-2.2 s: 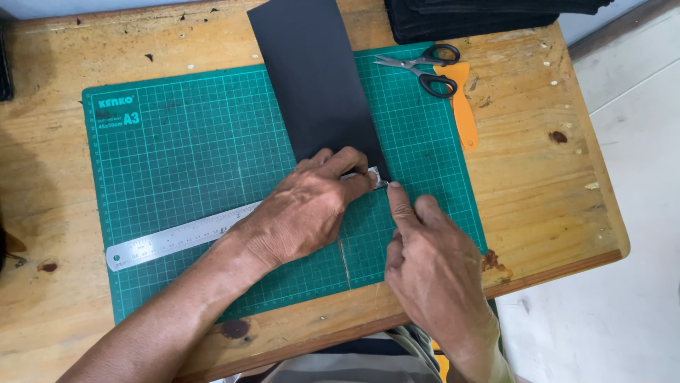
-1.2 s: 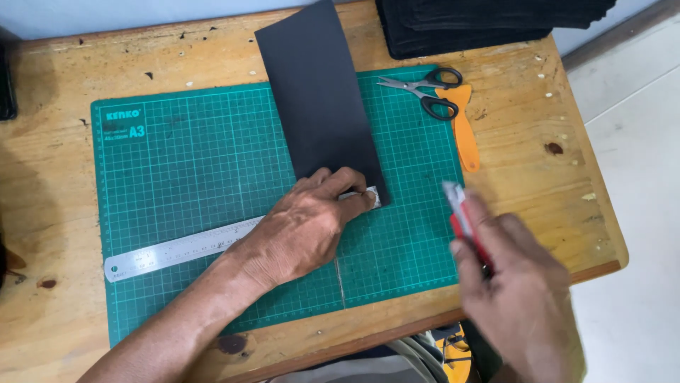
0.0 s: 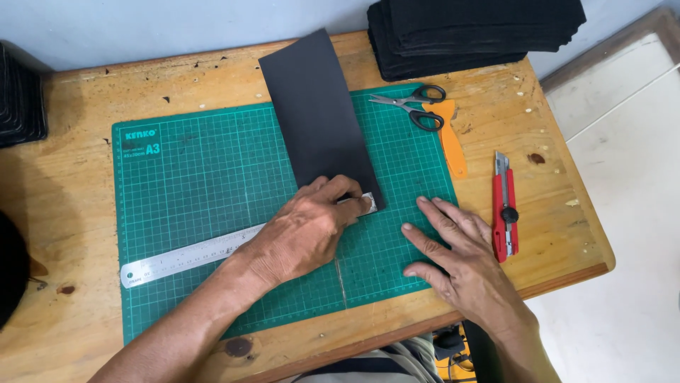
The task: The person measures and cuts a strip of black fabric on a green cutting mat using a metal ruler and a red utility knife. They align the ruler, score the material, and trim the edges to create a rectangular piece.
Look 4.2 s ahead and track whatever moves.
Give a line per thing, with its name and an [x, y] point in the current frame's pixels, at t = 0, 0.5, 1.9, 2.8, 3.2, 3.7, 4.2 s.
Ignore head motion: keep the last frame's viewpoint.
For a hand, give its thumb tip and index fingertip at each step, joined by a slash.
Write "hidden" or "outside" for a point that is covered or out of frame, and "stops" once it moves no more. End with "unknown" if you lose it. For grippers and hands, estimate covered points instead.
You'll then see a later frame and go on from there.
metal ruler: [249, 239] [248, 240] [210, 232] [220, 212] [221, 202] [224, 198] [229, 195]
black fabric strip: [323, 127] [322, 127] [353, 261] stops
left hand: [339, 214]/[369, 205] [352, 214]/[361, 218] [295, 175]/[306, 182] [278, 197]/[286, 176] [273, 193]/[283, 175] [266, 193]/[278, 174] [270, 194]/[285, 169]
right hand: [405, 273]/[400, 228] [401, 222]/[397, 202] [421, 339]/[412, 327] [349, 181]/[346, 151] [348, 176]/[339, 148] [352, 178]/[343, 145] [351, 179]/[346, 150]

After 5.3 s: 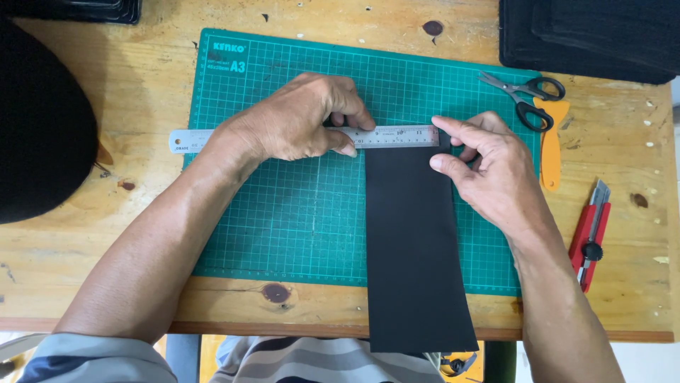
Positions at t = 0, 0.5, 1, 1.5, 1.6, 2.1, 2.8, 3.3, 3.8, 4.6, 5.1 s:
red utility knife: [590, 237] [590, 237] [590, 237] [590, 237] [590, 237] [590, 237] [590, 237] [590, 237] [586, 245] outside [505, 56]
left hand: [350, 153]/[372, 129] [351, 154]/[373, 130] [350, 154]/[373, 130] [351, 155]/[372, 132] [351, 155]/[373, 130] [351, 155]/[372, 131] [386, 140]/[403, 157] [396, 145]/[411, 148] [405, 151]/[408, 160] [409, 162]/[429, 144] [406, 167]/[429, 147]
right hand: [436, 161]/[434, 120] [435, 162]/[434, 123] [439, 165]/[433, 140] [437, 164]/[429, 141] [436, 164]/[429, 141] [437, 164]/[429, 142] [437, 164]/[430, 143] [608, 194]/[580, 184] [604, 256]/[568, 223] outside [486, 81]/[482, 34]

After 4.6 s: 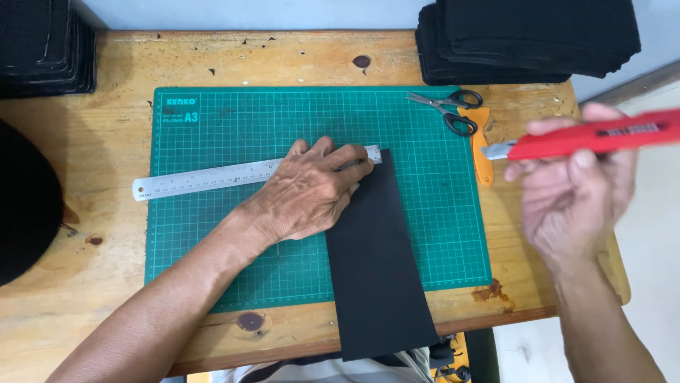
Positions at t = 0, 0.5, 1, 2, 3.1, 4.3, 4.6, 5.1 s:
red utility knife: [595, 136] [413, 83] [399, 88] [392, 85] [395, 76] [393, 84] stops
right hand: [575, 151]/[588, 113] [403, 105]/[395, 67] [388, 117]/[381, 71] [381, 120]/[370, 75] [382, 111]/[376, 61] [383, 120]/[373, 69] [382, 124]/[371, 77] [382, 124]/[374, 75]

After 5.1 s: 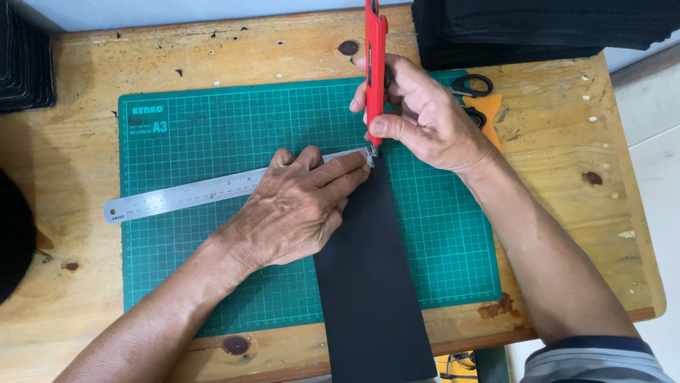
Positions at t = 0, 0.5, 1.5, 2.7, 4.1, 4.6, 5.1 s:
metal ruler: [240, 185] [242, 185] [242, 184] [238, 185] [215, 170] [153, 144] [279, 189]
black fabric strip: [368, 271] [368, 271] [368, 271] [368, 271] [355, 228] [337, 208] [331, 203]
red utility knife: [375, 79] [381, 78] [377, 81] [404, 103] stops
left hand: [336, 198]/[366, 169] [335, 200]/[366, 170] [335, 199]/[366, 170] [333, 198]/[366, 168] [289, 145]/[284, 143] [151, 60]/[152, 53] [262, 112]/[266, 98]
right hand: [369, 124]/[358, 65] [375, 121]/[362, 62] [374, 125]/[358, 70] [400, 135]/[390, 103] [362, 130]/[366, 127] [346, 143]/[350, 117] [374, 251]/[375, 233]

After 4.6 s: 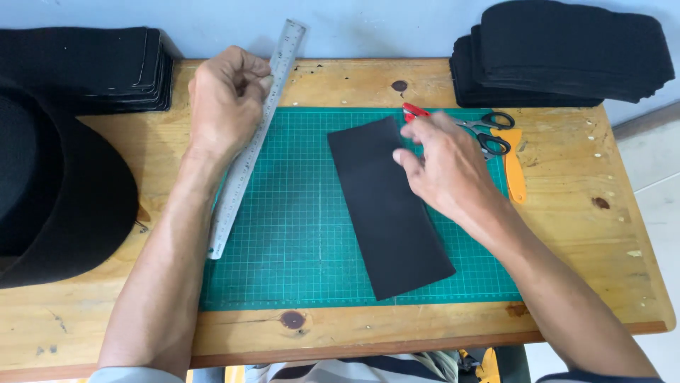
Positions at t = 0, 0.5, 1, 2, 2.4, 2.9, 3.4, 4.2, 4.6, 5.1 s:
metal ruler: [254, 141] [338, 190] [374, 202] [381, 195] [380, 171] [388, 205] [383, 196] [384, 190] [384, 192] [383, 195]
black fabric strip: [388, 207] [384, 202] [372, 207] [367, 198] stops
left hand: [267, 80]/[271, 75] [335, 126]/[339, 116] [372, 175]/[370, 143] [385, 238]/[375, 140] [385, 211]/[367, 126] [398, 244]/[385, 161] [394, 237]/[379, 151] [398, 256]/[383, 151] [401, 255]/[382, 150] [387, 224]/[376, 158]
right hand: [400, 155]/[405, 134] [418, 245]/[418, 232] [415, 242]/[409, 231] [421, 277]/[417, 273] [416, 272]/[416, 267] [420, 288]/[414, 279] [411, 271]/[413, 268] [420, 262]/[417, 265] [417, 264]/[414, 265] [406, 163]/[406, 159]

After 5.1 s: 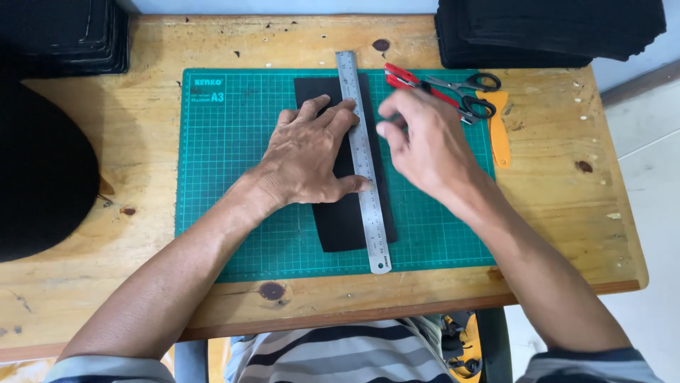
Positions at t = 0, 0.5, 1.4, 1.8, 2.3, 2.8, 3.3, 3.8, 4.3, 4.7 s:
left hand: [367, 189]/[355, 120] [368, 193]/[350, 115] [373, 192]/[348, 118] [372, 200]/[349, 121] [371, 202]/[352, 118] [370, 220]/[356, 112] [375, 219]/[355, 114] [379, 210]/[359, 112] [370, 213]/[358, 114] [376, 211]/[355, 118]
right hand: [385, 122]/[385, 118] [375, 82]/[363, 63] [367, 81]/[350, 63] [368, 82]/[340, 71] [375, 143]/[385, 156] [393, 233]/[400, 235] [389, 224]/[394, 226] [389, 226]/[393, 227] [387, 239]/[390, 233] [433, 101]/[436, 87]

